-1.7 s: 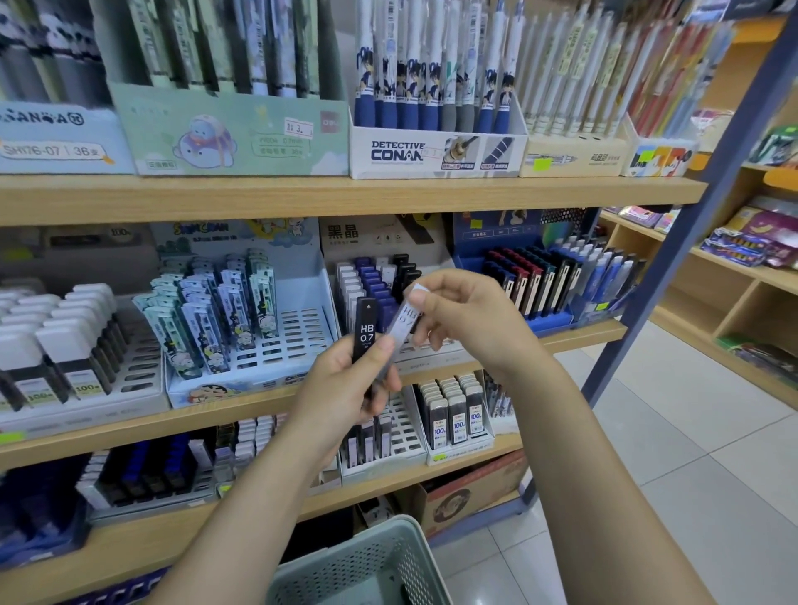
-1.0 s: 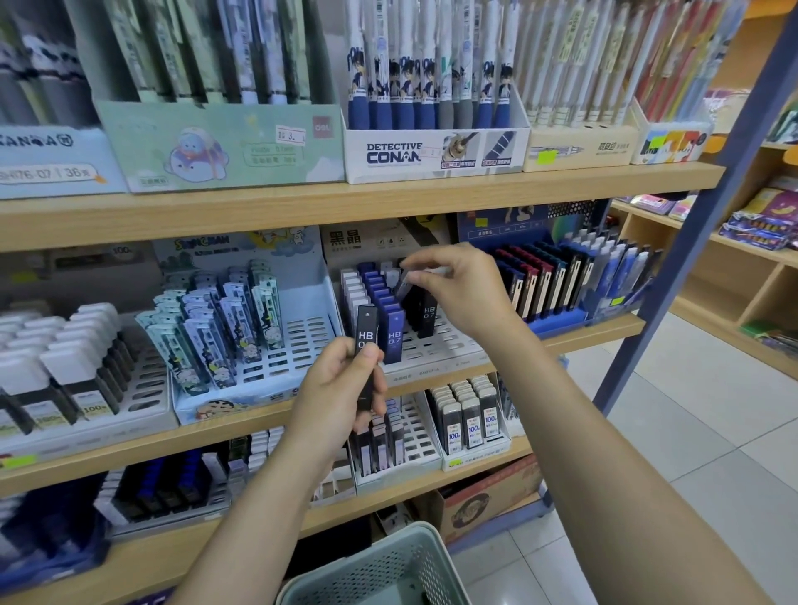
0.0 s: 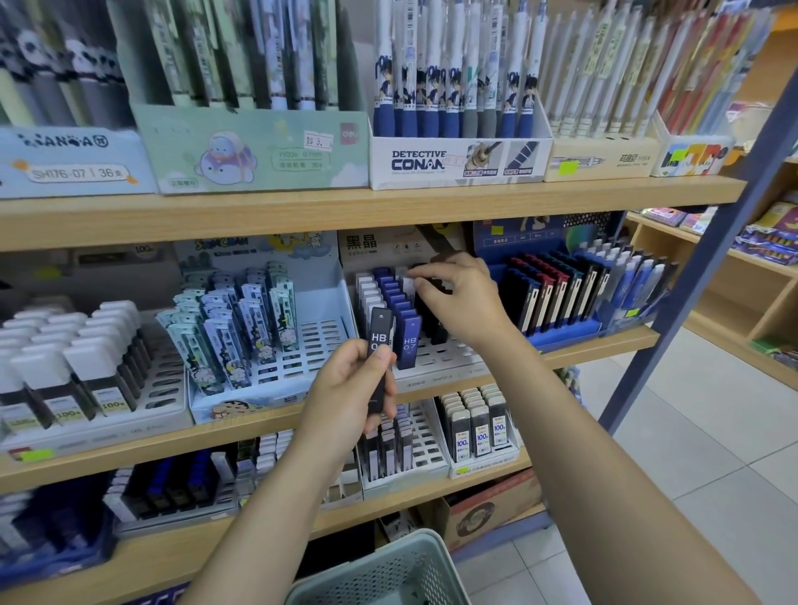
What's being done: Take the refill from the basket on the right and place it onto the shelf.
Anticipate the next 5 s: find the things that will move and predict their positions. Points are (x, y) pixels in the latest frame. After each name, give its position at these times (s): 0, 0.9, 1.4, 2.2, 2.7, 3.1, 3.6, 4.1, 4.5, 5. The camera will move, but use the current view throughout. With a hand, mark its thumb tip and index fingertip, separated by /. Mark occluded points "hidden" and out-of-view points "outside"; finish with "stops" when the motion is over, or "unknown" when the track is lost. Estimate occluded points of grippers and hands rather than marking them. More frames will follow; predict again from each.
black pencil lead refill case: (379, 352) (464, 323) (453, 320) (444, 322) stops
left hand: (385, 350)/(391, 368) (437, 344)/(426, 318) (433, 363)/(404, 296) (426, 372)/(404, 306) outside/(303, 576) outside/(286, 604) outside stops
right hand: (415, 275)/(405, 266) (486, 282)/(474, 284) (471, 302)/(457, 302) (453, 305)/(473, 297) (416, 536)/(432, 543) outside outside outside outside outside

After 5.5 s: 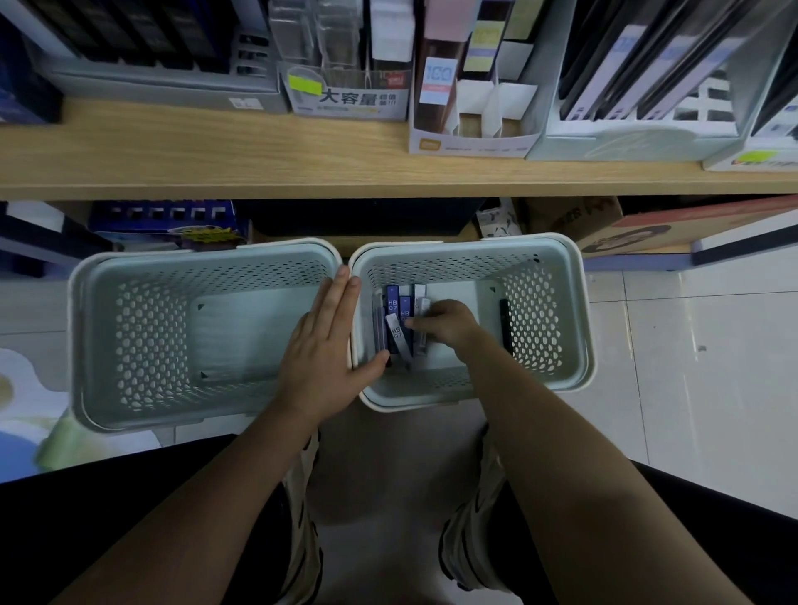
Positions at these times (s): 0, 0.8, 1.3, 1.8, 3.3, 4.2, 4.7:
right hand: (405, 325)/(424, 327) (383, 333)/(400, 325) (366, 330)/(392, 331) (369, 337)/(373, 331) unknown

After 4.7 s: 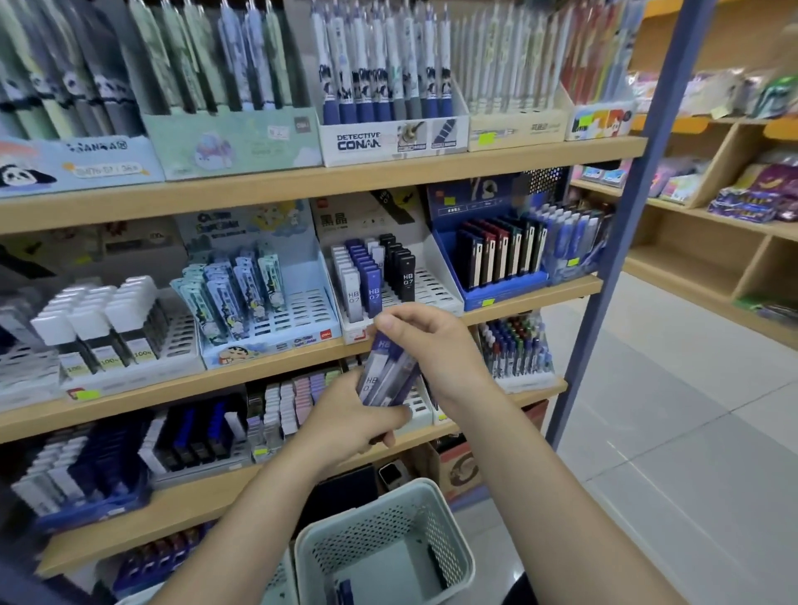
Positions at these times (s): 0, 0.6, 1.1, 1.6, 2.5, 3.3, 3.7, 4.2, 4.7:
bunch of blue and clear refill cases: (388, 369) (404, 345) (378, 314) (389, 326) (389, 313) stops
blue pencil lead refill case: hidden (455, 300) (435, 311) (436, 310) (419, 254) (409, 245) stops
left hand: (407, 413)/(398, 392) (429, 370)/(419, 377) (409, 319)/(408, 329) (419, 334)/(416, 341) (419, 320)/(415, 330) stops
right hand: (376, 319)/(372, 321) (473, 273)/(454, 284) (432, 278)/(432, 294) (432, 281)/(432, 295) (423, 243)/(414, 246) (408, 228)/(405, 239) (403, 222)/(404, 235) (401, 223)/(403, 235) (401, 234)/(401, 231)

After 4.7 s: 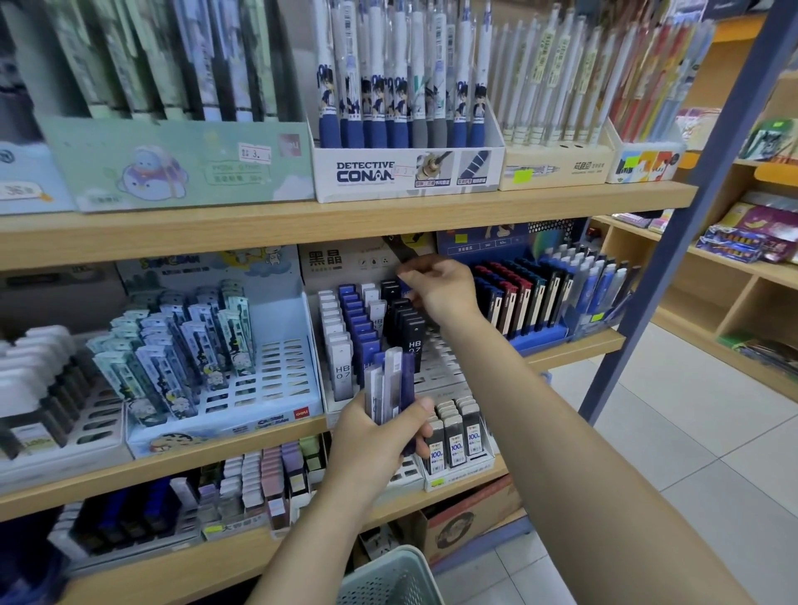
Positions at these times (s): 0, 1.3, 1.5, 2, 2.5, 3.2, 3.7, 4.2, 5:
blue pencil lead refill case: hidden (426, 390) (430, 388) (444, 382) (451, 305) (417, 293) stops
blue pencil lead refill case: hidden hidden hidden (414, 384) (401, 389) (404, 387) (404, 388) (401, 387) (440, 382)
left hand: (424, 399)/(420, 405) (445, 405)/(439, 411) (436, 397)/(439, 402) (425, 392)/(429, 389) (415, 397)/(416, 411) (417, 392)/(415, 407) (417, 393)/(416, 408) (415, 391)/(414, 403) (430, 392)/(437, 399)
right hand: (403, 276)/(403, 272) (416, 377)/(427, 389) (431, 366)/(441, 387) (451, 350)/(432, 349) (465, 277)/(448, 282) (422, 276)/(413, 279) (415, 276)/(404, 282) (412, 285)/(406, 280) (450, 337)/(435, 343)

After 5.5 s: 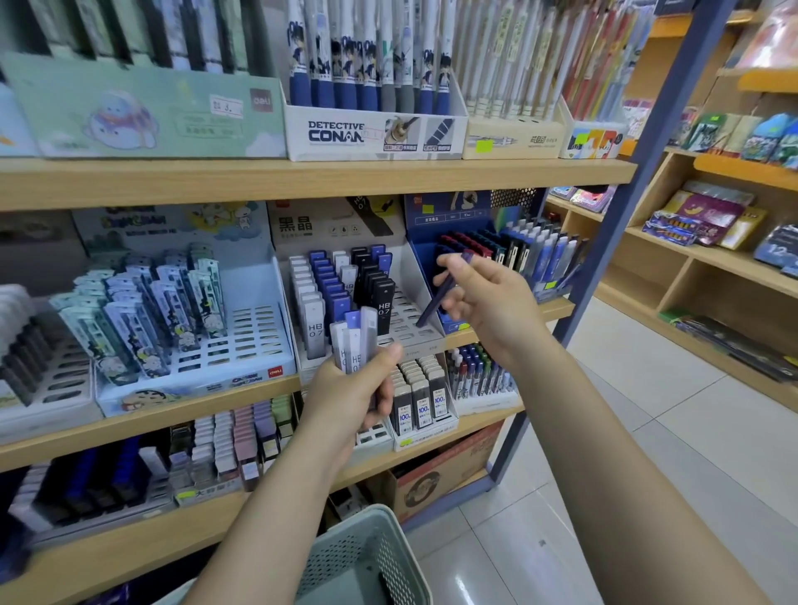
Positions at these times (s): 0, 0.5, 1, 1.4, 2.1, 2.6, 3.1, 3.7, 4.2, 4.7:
bunch of blue and clear refill cases: (353, 346) (354, 340) (353, 341) (348, 340) (363, 342) (349, 350) (306, 349) stops
blue pencil lead refill case: (443, 289) (398, 259) (390, 266) stops
clear pencil lead refill case: (368, 341) (371, 336) (370, 337) (365, 335) (389, 337) (403, 334) (394, 317) (364, 292) (353, 282) (355, 285)
left hand: (399, 346)/(392, 375) (390, 341)/(386, 369) (388, 342)/(386, 368) (385, 341)/(384, 370) (399, 347)/(409, 345) (390, 356)/(394, 361) (345, 351)/(356, 350) (350, 348)/(356, 350) stops
right hand: (447, 261)/(436, 269) (401, 241)/(392, 250) (392, 250)/(384, 253) (397, 257)/(386, 247) (431, 281)/(411, 275) (413, 302)/(409, 315) (415, 281)/(405, 286) (366, 264)/(360, 258) (358, 266)/(354, 254) (358, 268)/(354, 260)

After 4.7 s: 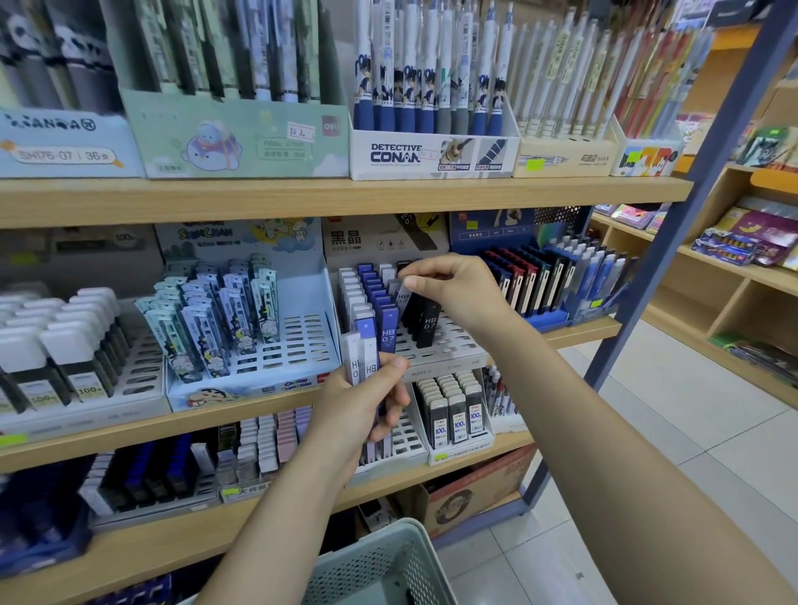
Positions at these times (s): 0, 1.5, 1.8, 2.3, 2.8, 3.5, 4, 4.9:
bunch of blue and clear refill cases: (360, 354) (394, 367) (380, 362) (372, 353) (380, 353) stops
clear pencil lead refill case: (369, 358) (423, 366) (437, 339) (412, 310) (407, 302) stops
clear pencil lead refill case: (352, 361) (387, 370) (375, 366) (362, 359) (373, 358) (369, 358) (374, 356) (424, 322)
left hand: (402, 360)/(403, 363) (439, 386)/(437, 392) (414, 360)/(414, 379) (391, 352)/(398, 362) (399, 351)/(406, 363) (394, 351)/(403, 363) (401, 353)/(411, 367) (382, 351)/(395, 355)
right hand: (406, 281)/(402, 273) (401, 359)/(425, 366) (461, 306)/(456, 311) (419, 286)/(414, 277) (410, 282)/(403, 275) (400, 287)/(397, 281) (425, 286)/(419, 277) (445, 296)/(439, 287)

